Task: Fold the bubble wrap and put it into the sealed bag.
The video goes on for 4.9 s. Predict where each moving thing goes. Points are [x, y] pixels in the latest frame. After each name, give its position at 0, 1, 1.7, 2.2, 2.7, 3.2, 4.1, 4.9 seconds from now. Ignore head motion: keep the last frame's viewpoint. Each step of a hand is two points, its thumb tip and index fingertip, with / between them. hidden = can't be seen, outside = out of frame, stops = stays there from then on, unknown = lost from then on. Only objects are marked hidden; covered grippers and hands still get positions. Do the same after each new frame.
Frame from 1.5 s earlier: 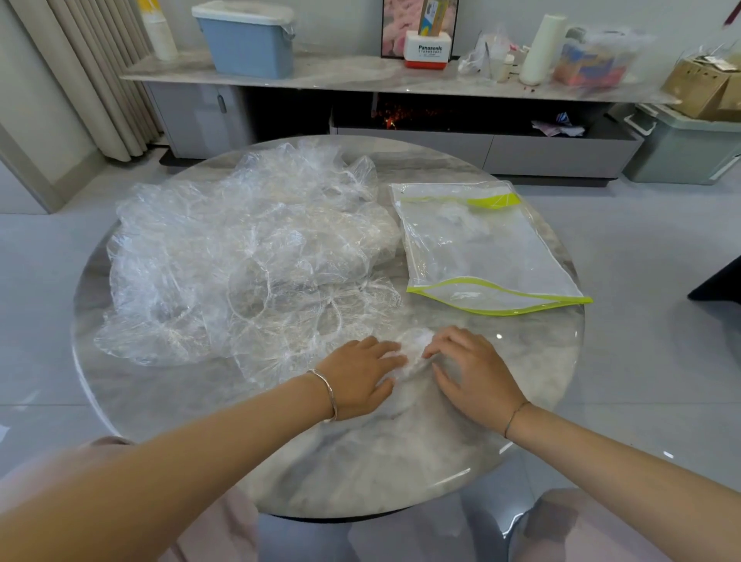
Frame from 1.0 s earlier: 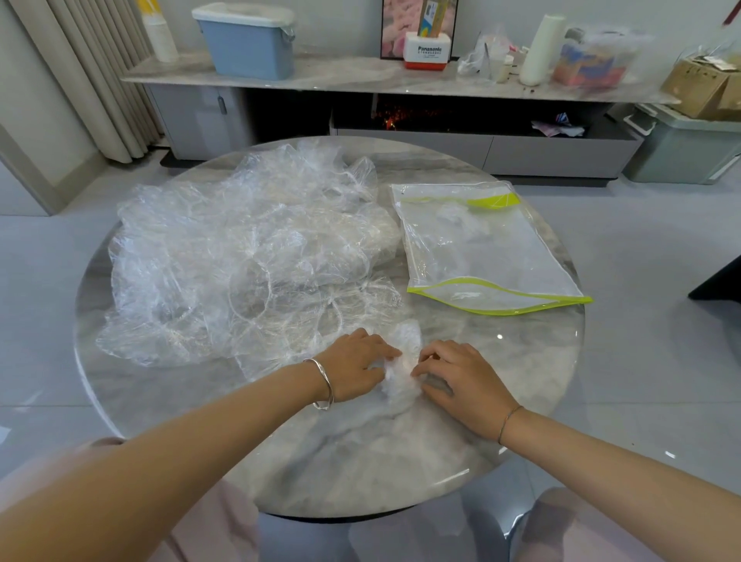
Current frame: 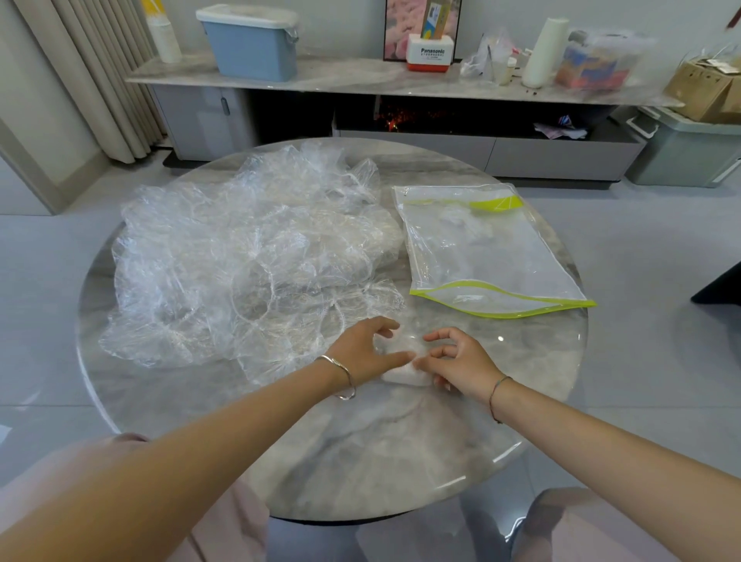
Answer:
clear zip bag with yellow-green seal: [486, 250] [489, 247] [529, 247] [544, 284] [498, 257] [484, 262] stops
clear plastic wrap piece: [405, 360] [480, 310] [497, 260] hidden hidden hidden hidden hidden
clear plastic wrap piece: hidden hidden hidden hidden hidden [371, 341] [375, 369] [384, 351]
left hand: [412, 354]/[400, 327] [450, 301]/[453, 261] [494, 215]/[502, 208] [502, 207]/[513, 208] [483, 277]/[473, 236] [362, 360]/[364, 323] [364, 428]/[371, 345] [351, 355]/[343, 368]
right hand: [413, 361]/[423, 341] [495, 316]/[507, 312] [500, 271]/[490, 260] [468, 282]/[469, 260] [471, 331]/[466, 311] [407, 366]/[395, 335] [419, 349]/[409, 346] [423, 348]/[423, 369]

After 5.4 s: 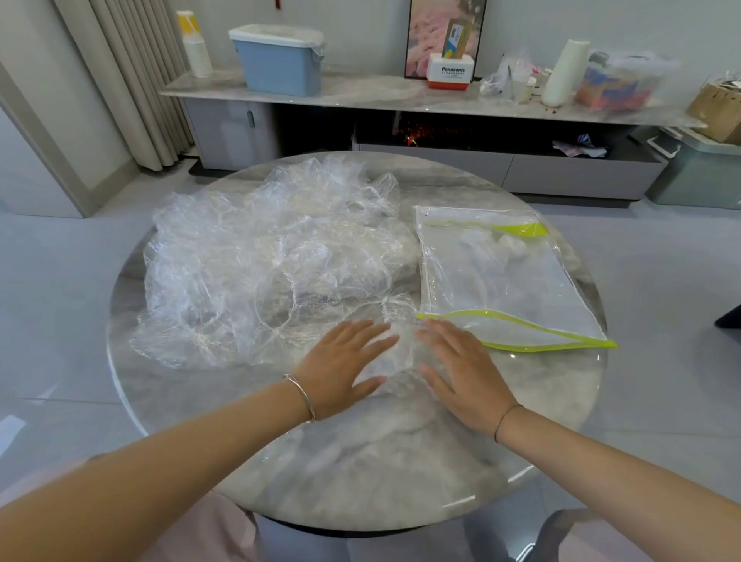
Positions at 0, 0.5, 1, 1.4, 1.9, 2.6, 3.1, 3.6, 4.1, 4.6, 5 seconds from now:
clear plastic wrap piece: [401, 359] [392, 363] [403, 367] [429, 388] [430, 380] [423, 384] [425, 385] [422, 380] [429, 376] [418, 380] [416, 375]
left hand: [390, 375]/[396, 329] [368, 374]/[380, 352] [367, 413]/[376, 391] [405, 418]/[418, 367] [395, 390]/[392, 382] [408, 410]/[403, 380] [405, 386]/[409, 377] [399, 377]/[417, 356] [414, 403]/[406, 385] [403, 418]/[416, 362] [408, 376]/[398, 374]
right hand: [420, 361]/[413, 328] [407, 398]/[405, 340] [431, 376]/[423, 375] [443, 403]/[425, 391] [446, 384]/[458, 373] [434, 411]/[430, 377] [452, 389]/[450, 398] [444, 382]/[458, 376] [452, 368]/[446, 357] [431, 400]/[420, 384] [423, 382]/[438, 394]

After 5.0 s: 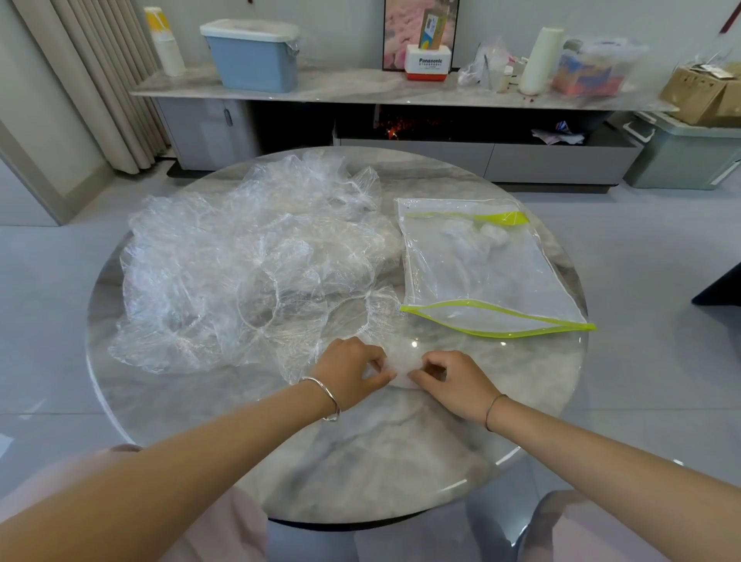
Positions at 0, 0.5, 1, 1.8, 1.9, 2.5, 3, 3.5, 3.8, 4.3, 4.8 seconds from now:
clear zip bag with yellow-green seal: [485, 268] [485, 268] [486, 266] [523, 260] [530, 268] [557, 293] [505, 264] [493, 269] stops
clear plastic wrap piece: [402, 366] [403, 374] [434, 342] [497, 282] [482, 271] [473, 255] [466, 244] stops
clear plastic wrap piece: [343, 323] [343, 323] hidden hidden hidden hidden hidden [372, 337] [364, 347] [362, 357] [374, 346]
left hand: [394, 368]/[384, 366] [406, 368]/[392, 341] [422, 306]/[421, 314] [497, 238]/[497, 230] [496, 233]/[502, 229] [523, 205]/[530, 204] [478, 291]/[474, 254] [374, 405]/[364, 336] [373, 421]/[372, 356] [359, 427]/[362, 370] [340, 370]/[342, 357]
right hand: [409, 373]/[424, 384] [402, 368]/[415, 361] [444, 335]/[452, 332] [501, 288]/[495, 263] [486, 294]/[482, 272] [488, 284]/[488, 266] [474, 338]/[464, 316] [415, 383]/[397, 349] [385, 402]/[366, 349] [382, 404]/[372, 365] [414, 346]/[414, 358]

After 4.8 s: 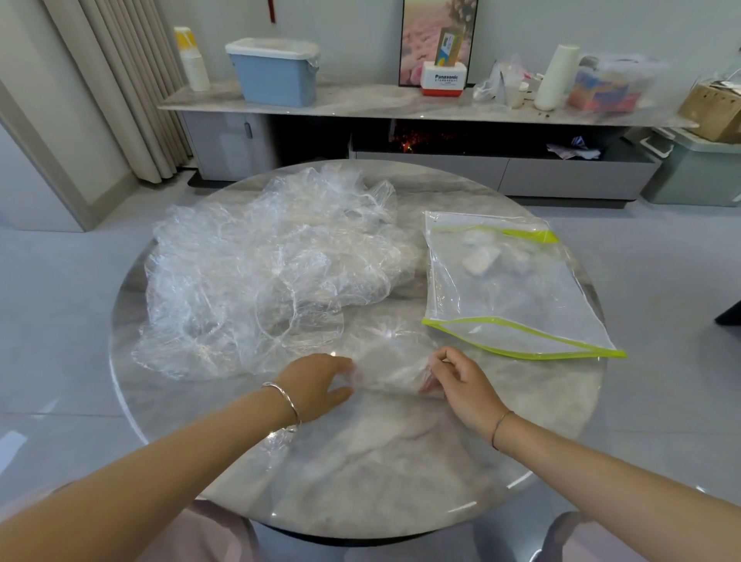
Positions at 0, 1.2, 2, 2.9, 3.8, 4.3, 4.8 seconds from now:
clear plastic wrap piece: [390, 359] [389, 380] [394, 362] [394, 370] [390, 379] [403, 378] [409, 371]
left hand: [356, 383]/[357, 369] [382, 386]/[385, 358] [367, 403]/[375, 361] [386, 386]/[387, 358] [374, 371]/[365, 372] [398, 406]/[408, 373] [391, 388]/[399, 373]
right hand: [429, 360]/[429, 372] [396, 400]/[390, 370] [417, 379]/[413, 389] [408, 406]/[387, 367] [407, 376]/[418, 378] [417, 373]/[427, 362] [433, 363]/[429, 358]

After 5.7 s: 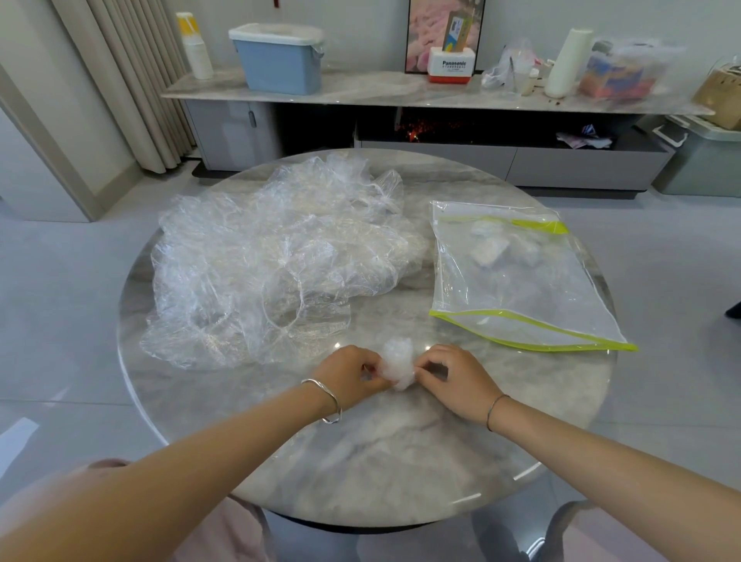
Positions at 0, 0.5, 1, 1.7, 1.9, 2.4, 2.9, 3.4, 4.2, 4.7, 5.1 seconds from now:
clear zip bag with yellow-green seal: [519, 275] [519, 275] [519, 275] [530, 272] [549, 272] [598, 305] [542, 275] [528, 282] stops
clear plastic wrap piece: [398, 363] [397, 373] [404, 368] [510, 327] [525, 286] hidden hidden hidden hidden hidden hidden
clear plastic wrap piece: hidden hidden hidden hidden hidden hidden hidden [353, 269] [396, 344] [407, 364] [418, 369]
left hand: [393, 378]/[379, 380] [392, 365]/[374, 359] [407, 345]/[401, 350] [488, 301]/[496, 274] [516, 258]/[515, 253] [568, 213]/[548, 230] [496, 310]/[495, 272] [359, 287]/[356, 268] [381, 430]/[383, 353] [379, 363]/[372, 368] [403, 372]/[405, 348]
right hand: [414, 373]/[414, 376] [403, 366]/[416, 370] [409, 363]/[414, 339] [532, 347]/[524, 327] [542, 317]/[527, 284] [505, 306]/[504, 289] [489, 343]/[478, 315] [445, 367]/[430, 351] [440, 368]/[440, 371] [436, 375]/[443, 375] [436, 370]/[431, 332]

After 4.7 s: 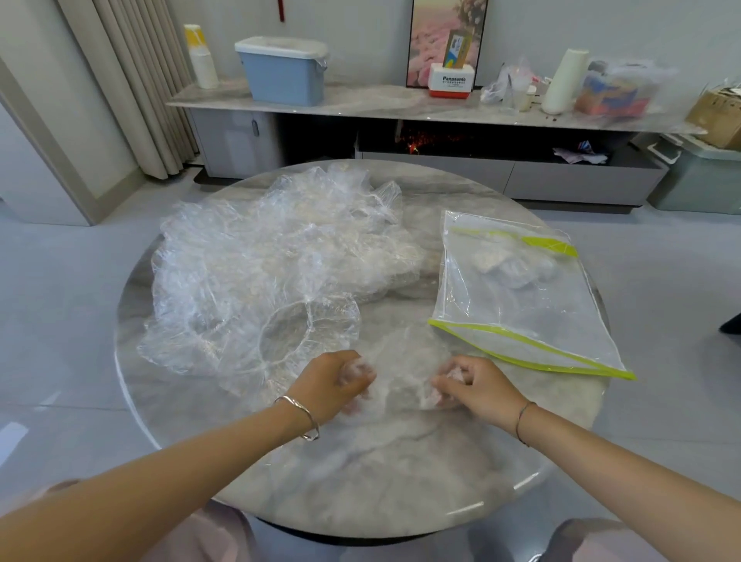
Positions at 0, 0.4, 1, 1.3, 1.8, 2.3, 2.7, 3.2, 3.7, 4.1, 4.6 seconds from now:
clear plastic wrap piece: [403, 373] [414, 379] [404, 392] [399, 396] [412, 375] [405, 380] [410, 381] [409, 380] [408, 379] [420, 381] [425, 380]
left hand: [375, 372]/[368, 377] [399, 381]/[401, 358] [386, 383]/[397, 366] [379, 396]/[398, 368] [386, 379]/[373, 383] [391, 379]/[385, 352] [402, 417]/[398, 407] [375, 419]/[380, 395] [381, 376]/[374, 377] [411, 408]/[406, 373] [417, 413]/[418, 362]
right hand: [432, 385]/[439, 386] [432, 380]/[427, 342] [412, 431]/[402, 401] [418, 418]/[410, 415] [438, 375]/[443, 389] [421, 407]/[411, 373] [419, 414]/[414, 376] [434, 402]/[429, 391] [430, 385]/[441, 379] [429, 383]/[439, 369] [438, 381]/[449, 365]

